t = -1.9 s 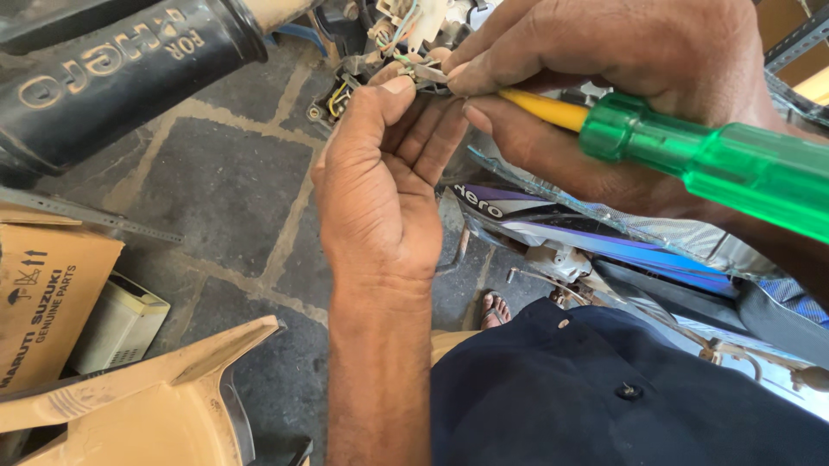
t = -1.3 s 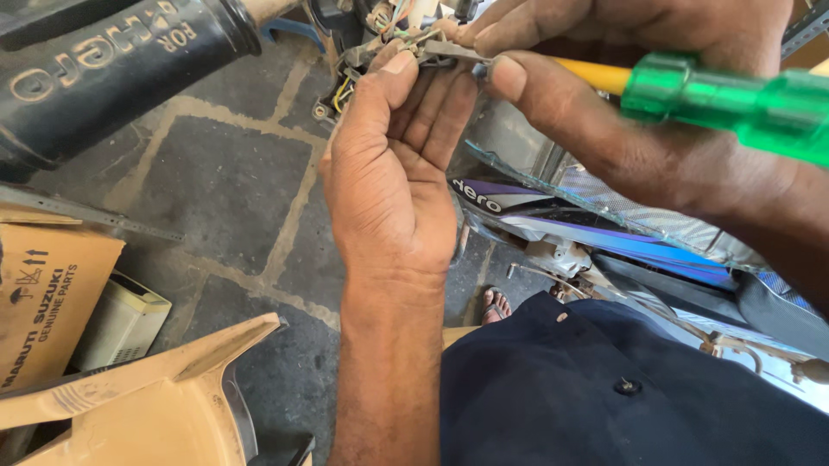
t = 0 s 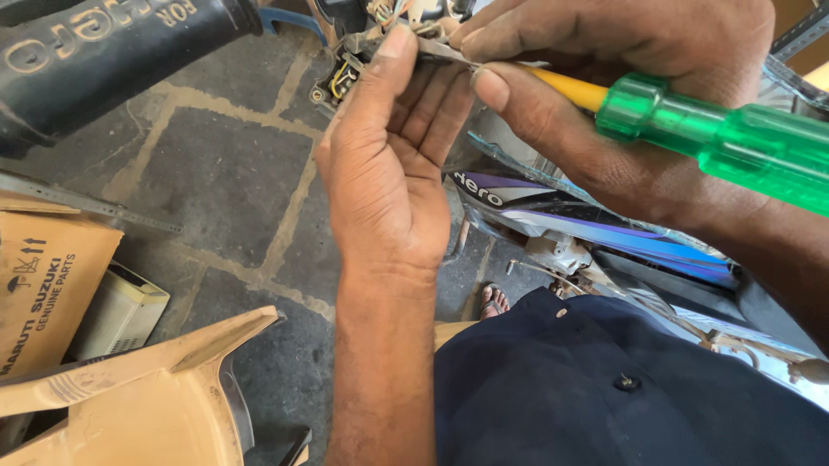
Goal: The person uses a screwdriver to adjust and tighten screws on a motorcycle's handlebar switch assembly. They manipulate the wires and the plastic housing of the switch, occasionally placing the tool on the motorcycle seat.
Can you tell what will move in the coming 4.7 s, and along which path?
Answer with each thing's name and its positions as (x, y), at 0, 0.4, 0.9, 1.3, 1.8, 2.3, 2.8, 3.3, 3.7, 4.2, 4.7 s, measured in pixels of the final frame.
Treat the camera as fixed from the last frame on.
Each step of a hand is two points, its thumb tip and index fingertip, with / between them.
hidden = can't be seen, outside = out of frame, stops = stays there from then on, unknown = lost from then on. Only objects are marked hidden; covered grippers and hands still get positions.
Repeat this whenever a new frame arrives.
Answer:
green-handled screwdriver with yellow shaft: (628, 107) (623, 109) (610, 130) (600, 149) (597, 152) (649, 132) (633, 242) (654, 217) (748, 190) (769, 101) (598, 111)
handlebar switch assembly with wires: (421, 36) (425, 65) (421, 60) (420, 53) (430, 51) (434, 46) (413, 36) (403, 59) (384, 63) (399, 70) (424, 59)
left hand: (384, 52)/(415, 40) (410, 84)/(432, 60) (397, 75)/(424, 65) (400, 69)/(421, 60) (403, 66)/(421, 59) (390, 65)/(431, 38) (367, 43)/outside (357, 48)/(399, 42) (345, 40)/(381, 40) (355, 45)/(393, 37) (378, 42)/(415, 25)
right hand: (500, 78)/(492, 61) (508, 81)/(504, 66) (488, 105)/(493, 74) (477, 114)/(482, 73) (479, 120)/(482, 81) (512, 104)/(509, 82) (509, 217)/(501, 186) (521, 206)/(507, 176) (567, 161)/(555, 142) (560, 74)/(558, 39) (489, 95)/(493, 60)

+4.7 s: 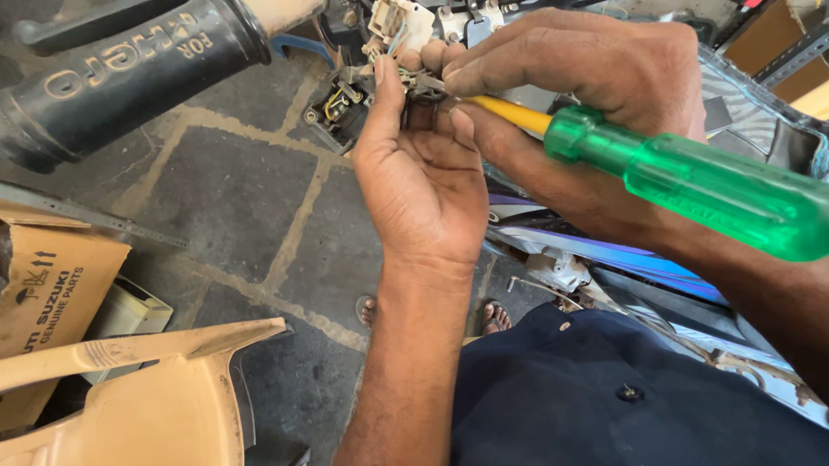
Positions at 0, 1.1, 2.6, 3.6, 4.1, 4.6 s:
green-handled screwdriver with yellow shaft: (571, 133) (662, 68) (405, 269) (720, 191) (678, 207) (652, 245)
handlebar switch assembly with wires: (417, 85) (411, 118) (394, 113) (413, 133) (422, 141) (394, 147)
left hand: (376, 71)/(409, 56) (365, 109)/(408, 90) (371, 65)/(418, 69) (482, 121)/(497, 110) (464, 126)/(479, 115) (430, 134)/(452, 124)
right hand: (473, 119)/(476, 88) (531, 34)/(521, 53) (423, 285)/(415, 225) (723, 212)/(733, 179) (690, 237)/(760, 192) (632, 253)/(637, 255)

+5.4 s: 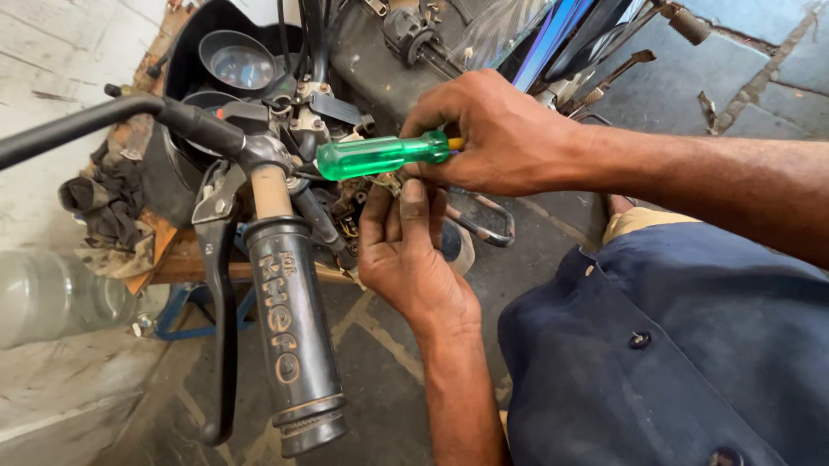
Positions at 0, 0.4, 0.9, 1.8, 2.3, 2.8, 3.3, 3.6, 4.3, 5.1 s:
green-handled screwdriver with yellow shaft: (434, 148) (412, 195) (397, 198) (409, 223) (404, 239) (398, 240) (405, 201) (417, 78) (396, 135) (417, 153)
handlebar switch assembly with wires: (395, 181) (382, 218) (385, 225) (367, 211) (359, 221) (356, 229) (370, 178) (379, 145) (381, 167) (394, 188)
left hand: (414, 190)/(389, 176) (415, 239)/(386, 217) (390, 230)/(364, 208) (382, 226)/(355, 205) (382, 218)/(355, 199) (384, 225)/(355, 207) (400, 202)/(369, 187) (394, 160)/(368, 137) (392, 179)/(374, 167) (395, 212)/(388, 196)
right hand: (419, 172)/(414, 148) (421, 220)/(422, 207) (413, 227)/(415, 207) (418, 224)/(397, 200) (402, 231)/(393, 201) (397, 232)/(402, 205) (418, 193)/(370, 160) (396, 103)/(386, 75) (407, 158)/(395, 140) (418, 189)/(398, 177)

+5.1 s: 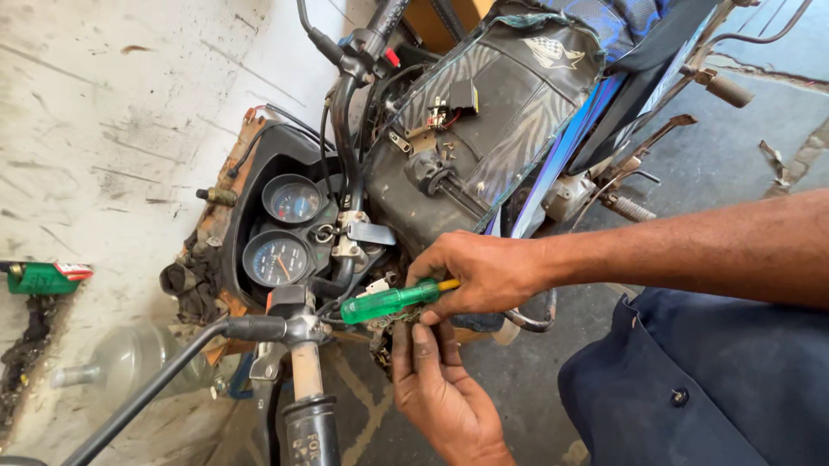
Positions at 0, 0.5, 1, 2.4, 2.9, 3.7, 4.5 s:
green-handled screwdriver with yellow shaft: (429, 290) (430, 289) (430, 294) (425, 291) (430, 288) (415, 304) (415, 339)
handlebar switch assembly with wires: (412, 316) (408, 312) (402, 319) (400, 323) (404, 318) (402, 336) (393, 334)
left hand: (415, 335)/(410, 315) (415, 330)/(409, 313) (412, 335)/(408, 318) (403, 336)/(393, 323) (407, 332)/(397, 316) (403, 347)/(396, 324) (410, 354)/(399, 338)
right hand: (429, 326)/(413, 310) (426, 322)/(428, 307) (428, 325)/(429, 307) (414, 333)/(404, 318) (421, 320)/(418, 309) (420, 328)/(408, 313) (431, 347)/(412, 322)

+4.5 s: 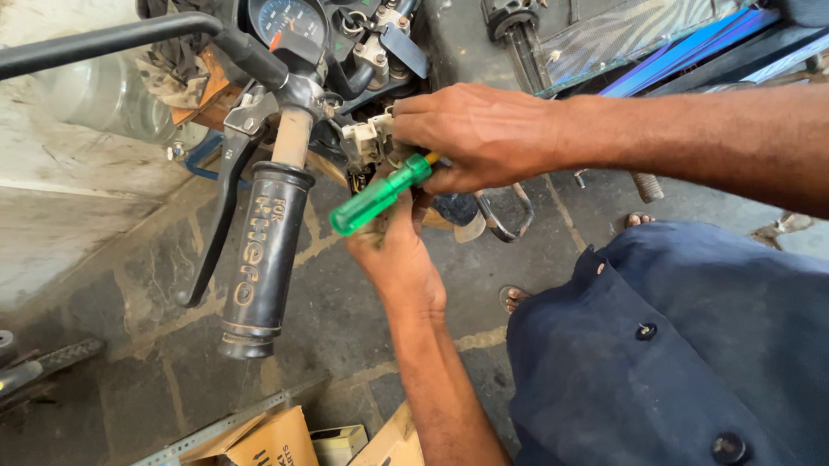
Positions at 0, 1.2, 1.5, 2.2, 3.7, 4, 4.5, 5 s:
green-handled screwdriver with yellow shaft: (417, 168) (417, 159) (419, 171) (418, 179) (417, 163) (413, 187) (418, 177) (420, 177)
left hand: (402, 182)/(397, 164) (397, 185)/(393, 165) (395, 179)/(395, 159) (392, 179)/(397, 157) (401, 184)/(397, 158) (395, 189)/(383, 154) (402, 182)/(397, 151) (399, 180)/(388, 146)
right hand: (428, 185)/(422, 150) (433, 174)/(423, 154) (435, 178)/(429, 152) (428, 199)/(422, 153) (421, 178)/(401, 150) (418, 189)/(385, 158) (419, 182)/(394, 140) (421, 166)/(384, 127)

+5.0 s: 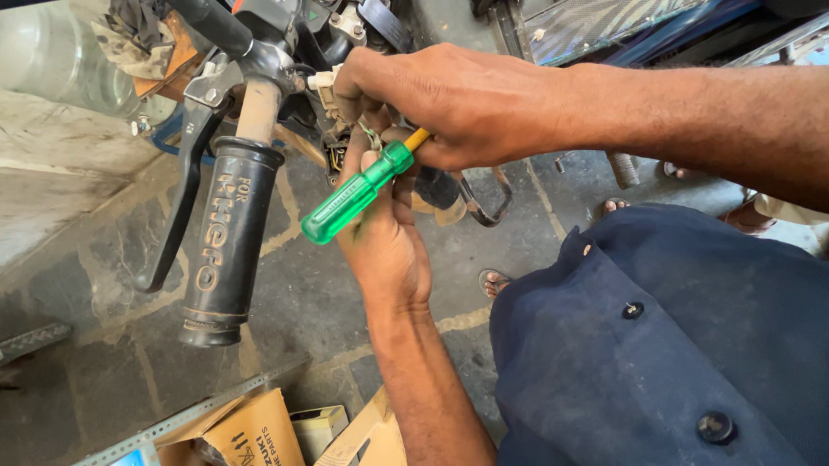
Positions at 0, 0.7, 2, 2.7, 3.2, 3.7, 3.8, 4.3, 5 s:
green-handled screwdriver with yellow shaft: (396, 157) (403, 130) (388, 106) (397, 90) (423, 108) (404, 133) (405, 117) (388, 149) (406, 128)
handlebar switch assembly with wires: (372, 136) (373, 119) (368, 146) (370, 123) (386, 135) (378, 147) (386, 107) (372, 125) (380, 121)
left hand: (374, 160)/(363, 123) (391, 149)/(373, 118) (398, 155)/(363, 149) (397, 149)/(370, 127) (391, 155)/(376, 123) (392, 156)/(386, 125) (395, 149)/(394, 112) (390, 133)/(404, 118) (389, 141)/(409, 138)
right hand: (397, 145)/(357, 102) (405, 133)/(384, 82) (387, 148)/(391, 137) (387, 122)/(394, 123) (402, 136)/(394, 98) (397, 160)/(388, 112) (400, 154)/(391, 111) (421, 144)/(398, 114) (415, 151)/(417, 117)

